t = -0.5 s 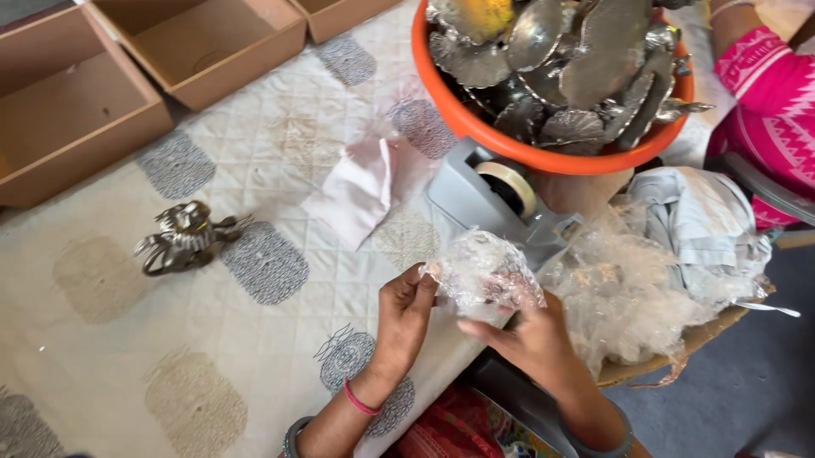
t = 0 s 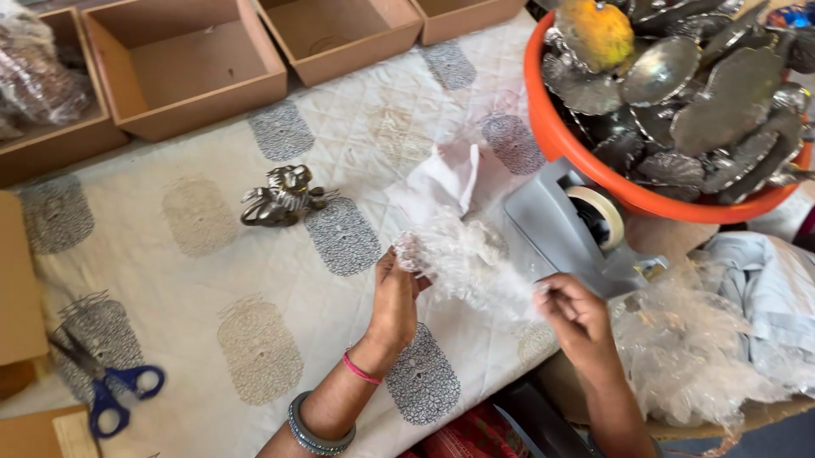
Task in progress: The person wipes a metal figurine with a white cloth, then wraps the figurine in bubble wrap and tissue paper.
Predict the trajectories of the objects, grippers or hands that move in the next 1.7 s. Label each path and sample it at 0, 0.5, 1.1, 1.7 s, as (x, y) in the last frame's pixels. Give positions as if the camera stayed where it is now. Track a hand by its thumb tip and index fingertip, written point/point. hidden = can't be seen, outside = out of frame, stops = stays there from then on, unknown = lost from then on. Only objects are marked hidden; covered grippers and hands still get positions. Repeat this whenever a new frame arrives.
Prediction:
clear bubble wrap sheet: (469, 267) (451, 271) (300, 278) (303, 260)
left hand: (409, 251)/(423, 240) (405, 257)/(411, 232) (188, 285)/(234, 271) (206, 297)/(207, 283)
right hand: (548, 293)/(546, 285) (449, 257)/(439, 234) (312, 213)/(335, 233) (353, 190)/(356, 215)

